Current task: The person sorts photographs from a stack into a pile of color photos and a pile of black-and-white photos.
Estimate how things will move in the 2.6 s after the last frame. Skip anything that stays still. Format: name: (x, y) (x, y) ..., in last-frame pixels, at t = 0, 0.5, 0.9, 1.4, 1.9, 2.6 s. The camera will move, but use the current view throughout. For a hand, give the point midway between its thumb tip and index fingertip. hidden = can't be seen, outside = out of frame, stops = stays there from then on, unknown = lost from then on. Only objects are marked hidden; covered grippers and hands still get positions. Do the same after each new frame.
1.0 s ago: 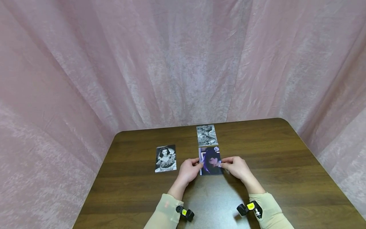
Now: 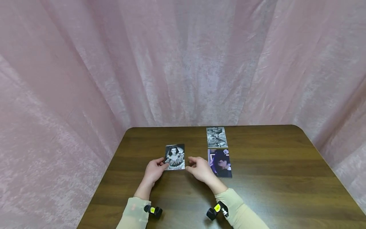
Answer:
right hand: (186, 162) (182, 158) (181, 157) stops

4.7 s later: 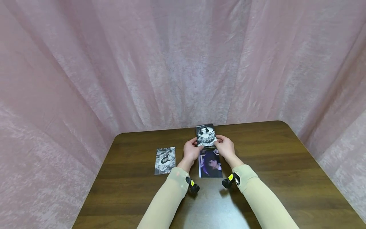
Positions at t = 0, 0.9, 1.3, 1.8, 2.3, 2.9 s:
left hand: (198, 142) (197, 143) (197, 143) (197, 143) (196, 140) (174, 147)
right hand: (214, 139) (214, 141) (214, 141) (214, 141) (214, 140) (206, 142)

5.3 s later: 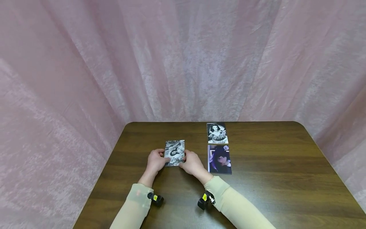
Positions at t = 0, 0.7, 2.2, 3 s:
light gray black-and-white photo of a reclining figure: (174, 153) (176, 153) (177, 152) (181, 144)
left hand: (166, 154) (167, 155) (166, 154) (170, 148)
right hand: (180, 158) (180, 158) (182, 157) (188, 146)

